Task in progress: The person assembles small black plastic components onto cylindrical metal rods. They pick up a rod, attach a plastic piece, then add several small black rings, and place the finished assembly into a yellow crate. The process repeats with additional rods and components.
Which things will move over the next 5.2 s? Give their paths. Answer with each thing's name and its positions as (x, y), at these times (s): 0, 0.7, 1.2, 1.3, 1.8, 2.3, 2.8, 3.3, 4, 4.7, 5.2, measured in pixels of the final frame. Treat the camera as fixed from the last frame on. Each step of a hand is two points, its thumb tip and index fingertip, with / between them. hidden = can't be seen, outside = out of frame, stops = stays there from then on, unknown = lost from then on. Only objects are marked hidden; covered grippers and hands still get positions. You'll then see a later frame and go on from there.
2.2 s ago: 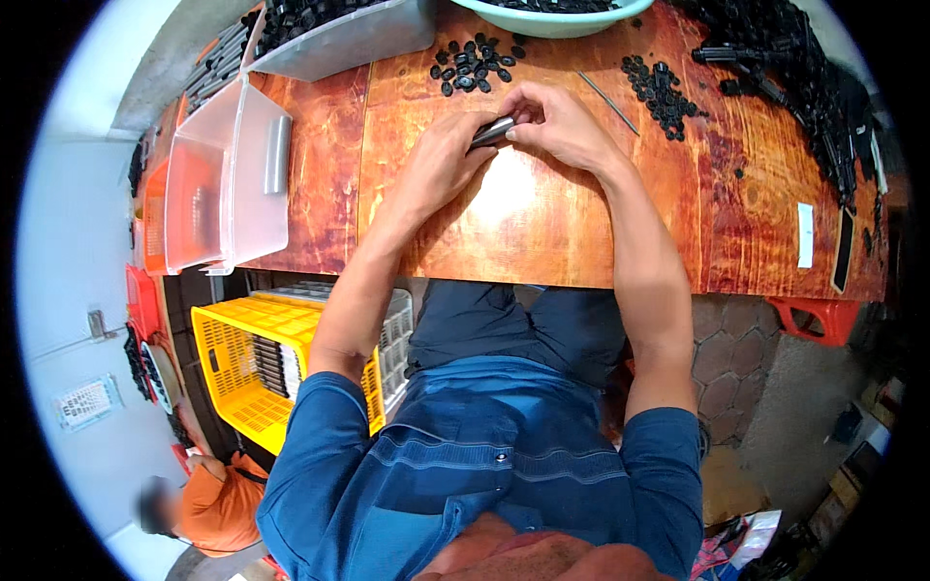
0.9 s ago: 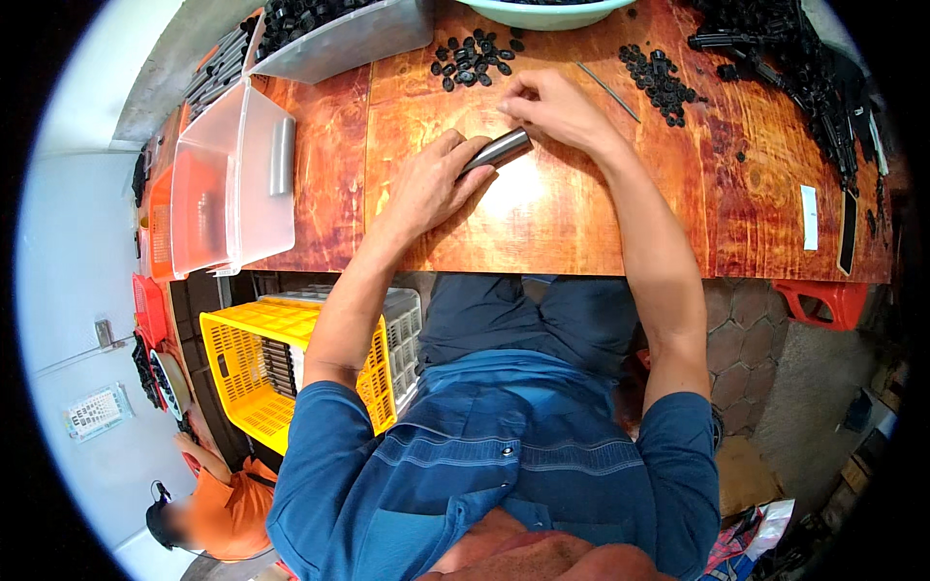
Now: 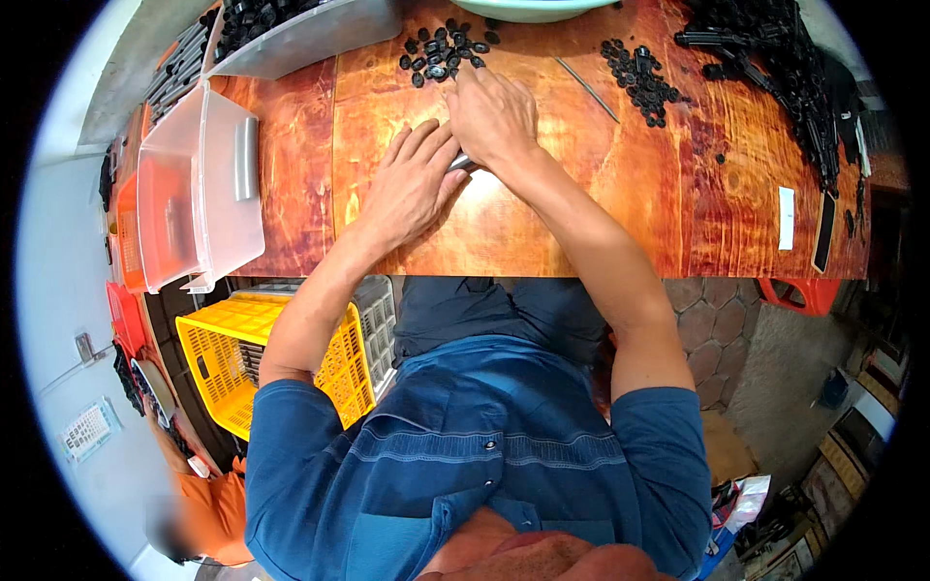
gray metal tube with black fittings: (462, 160) (464, 156) (467, 158) (467, 156) (466, 141) (377, 169) (361, 187) (234, 389) (283, 349) (299, 344) (294, 347)
left hand: (461, 174)/(463, 133) (475, 165)/(470, 124) (492, 169)/(474, 116) (491, 171)/(474, 119) (476, 156)/(468, 117) (353, 132)/(402, 118) (369, 148)/(391, 141) (267, 345)/(254, 312) (291, 335)/(273, 333) (305, 335)/(291, 334) (297, 349)/(284, 348)
right hand: (459, 93)/(470, 82) (460, 87)/(472, 74) (467, 91)/(474, 85) (466, 94)/(473, 88) (494, 69)/(494, 75) (498, 66)/(498, 81) (496, 71)/(497, 80) (506, 56)/(509, 60) (527, 55)/(534, 58) (515, 61)/(527, 61) (512, 60)/(525, 62)

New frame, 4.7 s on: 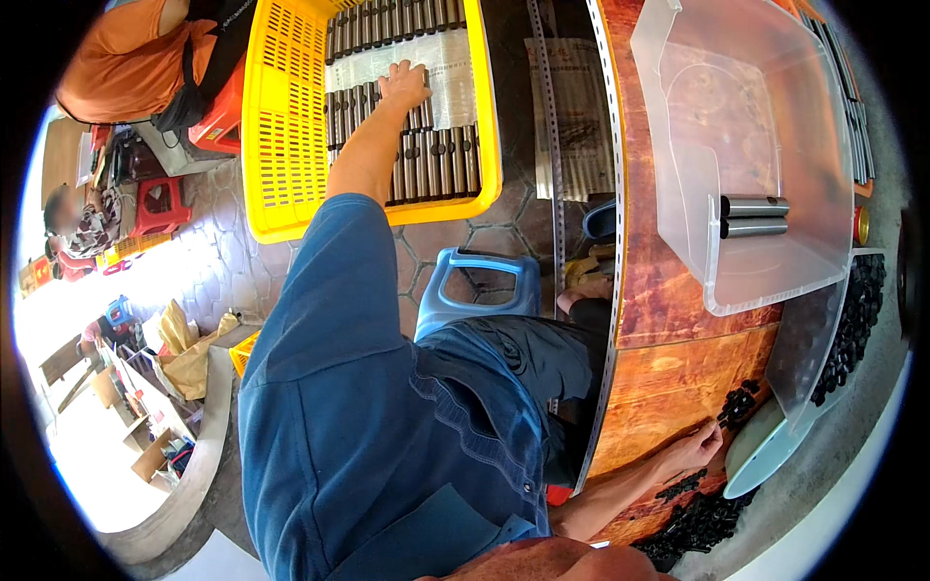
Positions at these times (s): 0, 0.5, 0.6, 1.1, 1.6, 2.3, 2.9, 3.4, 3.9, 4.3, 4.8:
gray metal tube with side hole: (754, 206) (754, 206) (754, 206) (754, 206) (754, 206) (829, 173) (724, 413) (718, 427) (713, 434) (716, 429) (719, 428)
left hand: (427, 94)/(422, 70) (405, 86)/(402, 64) (386, 82)/(390, 66) (409, 18)/(401, 21) (780, 205)/(776, 181) (804, 173)/(809, 148) (747, 390)/(734, 399) (740, 402)/(729, 417) (743, 408)/(732, 422) (738, 406)/(729, 418) (740, 401)/(731, 415)
right hand: (716, 425)/(712, 421) (717, 423)/(713, 420) (717, 422)/(712, 419) (715, 411)/(709, 408) (719, 407)/(713, 402) (712, 405)/(710, 401) (714, 415)/(712, 411) (715, 442)/(717, 436) outside (627, 578)/(634, 578) (671, 496)/(673, 498)

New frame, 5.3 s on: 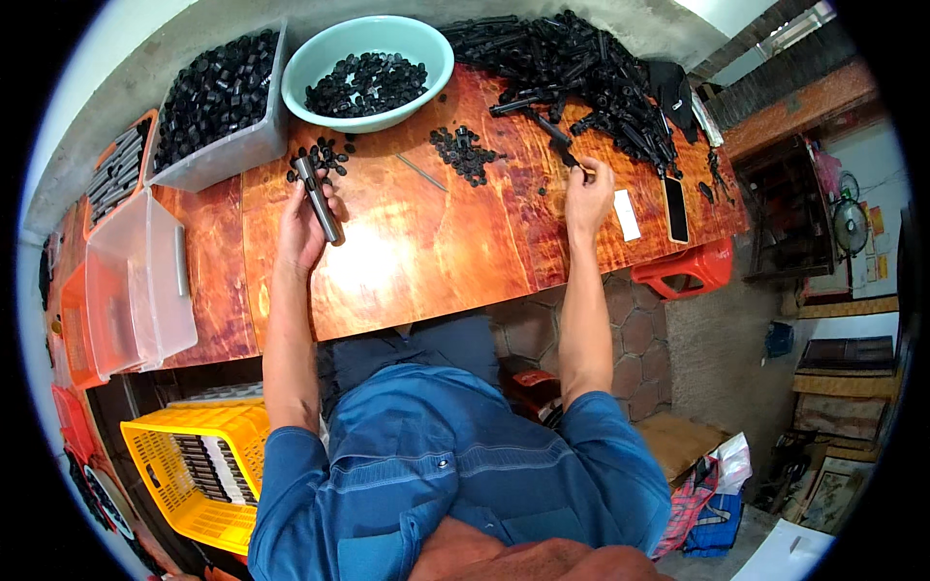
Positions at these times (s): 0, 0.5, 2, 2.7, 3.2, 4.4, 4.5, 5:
gray metal tube with side hole: (318, 200) (365, 257) (288, 225) (297, 224) (296, 217) (380, 214) (384, 212) (389, 215)
long black plastic insert: (565, 154) (469, 254) (374, 267) (359, 267) (363, 266) (372, 304) (373, 300) (381, 303)
left hand: (301, 181)/(325, 173) (374, 236)/(385, 239) (268, 215)/(286, 204) (277, 210)/(297, 201) (323, 237)/(334, 220) (371, 273)/(389, 262) (372, 272)/(389, 262) (381, 272)/(399, 262)
right hand: (580, 168)/(583, 163) (508, 203)/(500, 202) (385, 286)/(388, 273) (362, 281)/(368, 270) (367, 282)/(373, 273) (375, 231)/(371, 231) (376, 231)/(371, 232) (386, 230)/(382, 226)

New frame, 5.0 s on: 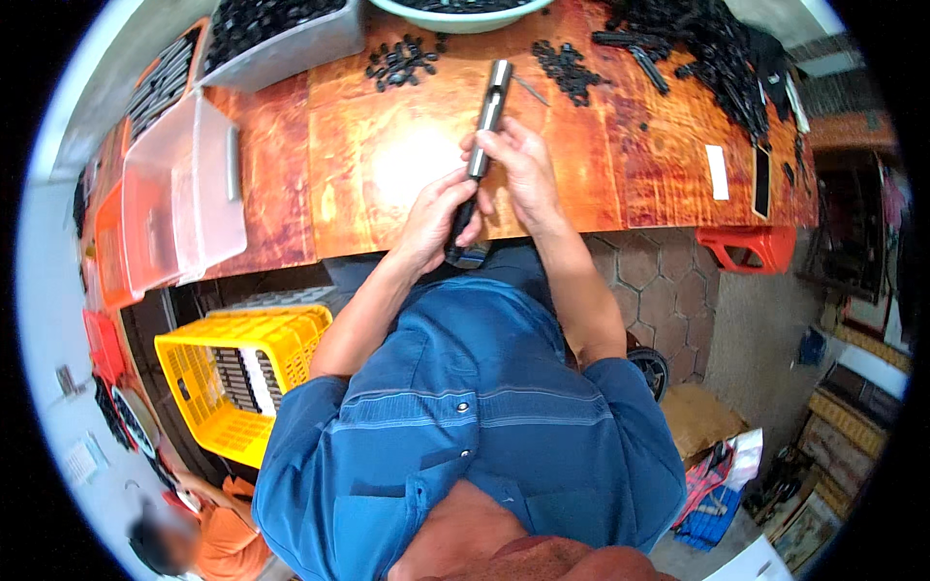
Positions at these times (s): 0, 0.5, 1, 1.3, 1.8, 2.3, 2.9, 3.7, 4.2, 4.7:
gray metal tube with side hole: (490, 119) (492, 120) (493, 121) (492, 124) (397, 112) (376, 117) (368, 121) stops
long black plastic insert: (464, 215) (467, 218) (468, 217) (469, 219) (407, 204) (394, 204) stops
left hand: (470, 180)/(490, 172) (472, 181)/(490, 182) (475, 180)/(492, 182) (470, 176)/(492, 182) (398, 157)/(417, 154) (380, 166)/(392, 156) (378, 168)/(388, 156) stops
right hand: (483, 135)/(476, 131) (485, 133)/(480, 134) (486, 133)/(481, 133) (486, 136)/(480, 136) (711, 141)/(722, 138) (748, 172)/(778, 175) (750, 178)/(778, 183) (748, 188)/(778, 192) (747, 188)/(777, 191) (747, 178)/(772, 183)

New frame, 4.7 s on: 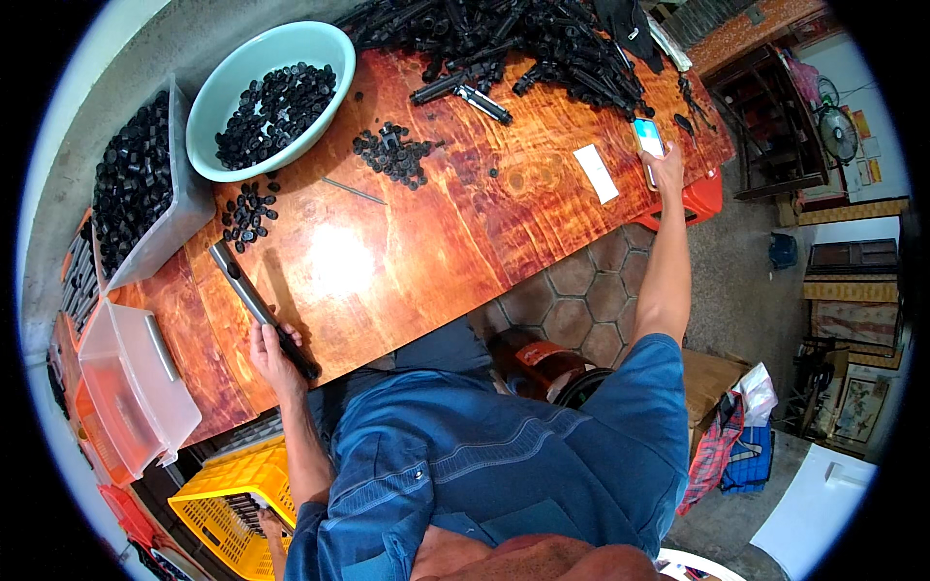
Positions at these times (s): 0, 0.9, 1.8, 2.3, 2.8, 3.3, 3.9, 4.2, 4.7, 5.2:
gray metal tube with side hole: (241, 285) (237, 282) (265, 309) (263, 312) (286, 298) (281, 306) (284, 311) (285, 311) (293, 310) (297, 315)
long black plastic insert: (294, 352) (293, 348) (329, 344) (333, 333) (335, 323) (334, 346) (338, 347) (339, 347) (344, 352) (346, 352)
left hand: (266, 323)/(271, 307) (260, 320)/(269, 305) (212, 302)/(235, 285) (208, 310)/(235, 295) (235, 289)/(257, 277) (232, 290)/(252, 279) (237, 293)/(252, 285) (239, 291)/(252, 285) (240, 299)/(265, 283) (240, 300)/(267, 283)
right hand: (640, 152)/(670, 142) (635, 162)/(654, 155) (339, 359)/(331, 329) (349, 350)/(336, 283) (336, 316)/(325, 305) (331, 338)/(320, 331) (324, 334)/(327, 352) (327, 332)/(326, 351) (337, 300)/(317, 301) (335, 289)/(311, 289)

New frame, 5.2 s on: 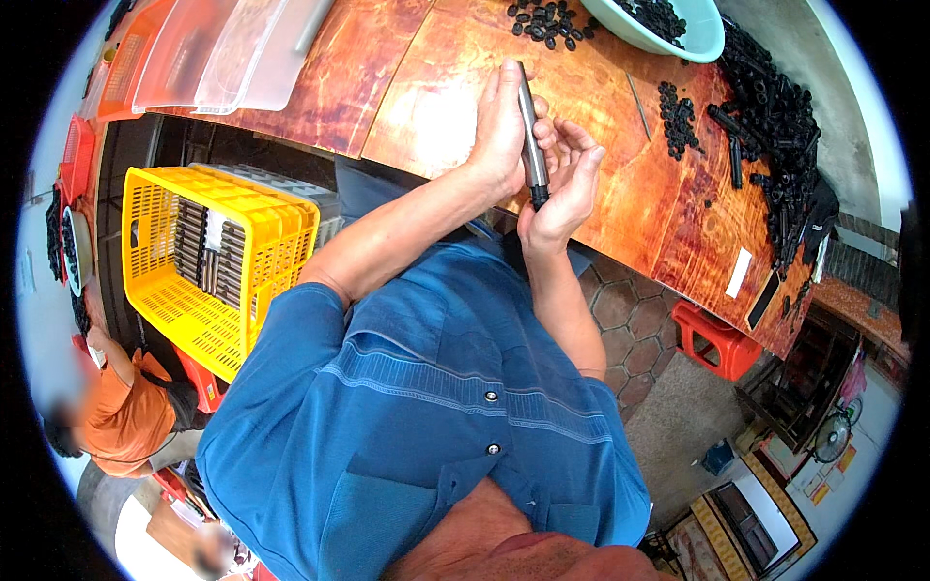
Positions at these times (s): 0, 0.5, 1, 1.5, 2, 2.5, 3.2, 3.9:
gray metal tube with side hole: (530, 126) (543, 139) (526, 118) (523, 109) (541, 102) (538, 74) (547, 50) (549, 43)
left hand: (506, 60)/(531, 78) (527, 71)/(552, 86) (505, 60)/(543, 71) (505, 65)/(534, 82) (549, 115)/(561, 87) (545, 88)/(555, 48) outside outside
right hand: (605, 151)/(566, 125) (611, 148)/(576, 119) (567, 140)/(565, 125) (507, 157)/(529, 135) (524, 139)/(542, 123) (535, 95)/(542, 76) (535, 70)/(553, 52) (542, 65)/(563, 42)

